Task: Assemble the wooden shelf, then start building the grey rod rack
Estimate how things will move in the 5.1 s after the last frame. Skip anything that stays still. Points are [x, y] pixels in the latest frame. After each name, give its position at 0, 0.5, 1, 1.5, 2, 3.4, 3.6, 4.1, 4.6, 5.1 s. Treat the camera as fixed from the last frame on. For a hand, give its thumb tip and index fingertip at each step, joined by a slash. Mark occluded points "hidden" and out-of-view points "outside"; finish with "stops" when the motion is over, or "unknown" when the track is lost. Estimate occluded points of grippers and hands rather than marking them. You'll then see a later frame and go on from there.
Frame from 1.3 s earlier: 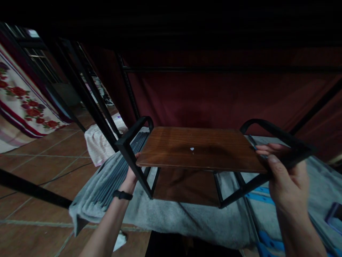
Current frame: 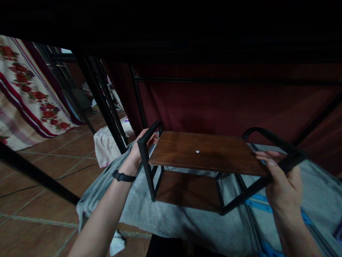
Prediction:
left hand: [155, 134]/[154, 134] [140, 158]/[140, 167] [144, 157]/[145, 165] [142, 158]/[144, 163] [142, 159]/[141, 159] [143, 161]/[142, 159] [144, 161]/[140, 159] [141, 161]/[139, 159] stops

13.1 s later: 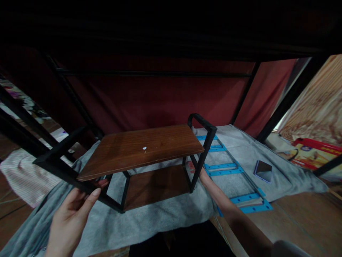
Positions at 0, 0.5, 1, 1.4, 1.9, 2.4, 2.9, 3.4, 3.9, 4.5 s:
left hand: [103, 189]/[101, 181] [94, 192]/[84, 180] [81, 222]/[86, 228] [154, 244]/[159, 250] [165, 245]/[173, 239] [161, 240]/[168, 227] [161, 236]/[164, 233] [158, 236]/[161, 235] [163, 233]/[168, 234] [163, 235]/[170, 223]
right hand: [192, 161]/[190, 164] [194, 164]/[192, 165] [201, 170]/[201, 174] [195, 214]/[195, 220] [171, 241]/[166, 234] [165, 237]/[165, 232] [164, 233]/[163, 231] [161, 230]/[160, 231] [166, 228]/[163, 231] [166, 230]/[162, 237]

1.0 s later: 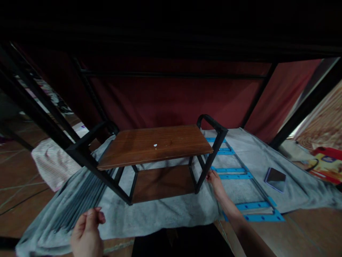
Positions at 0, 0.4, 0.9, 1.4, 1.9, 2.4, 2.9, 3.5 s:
left hand: [96, 207]/[99, 213] [159, 237]/[163, 243] [168, 240]/[176, 235] [165, 234]/[172, 223] [165, 231]/[168, 228] [162, 231]/[165, 230] [167, 228]/[171, 230] [167, 230]/[174, 220]
right hand: [208, 171]/[207, 175] [200, 214]/[199, 219] [175, 236]/[171, 229] [170, 231]/[169, 227] [168, 228]/[167, 226] [165, 225]/[164, 225] [170, 224]/[168, 226] [170, 225]/[166, 231]

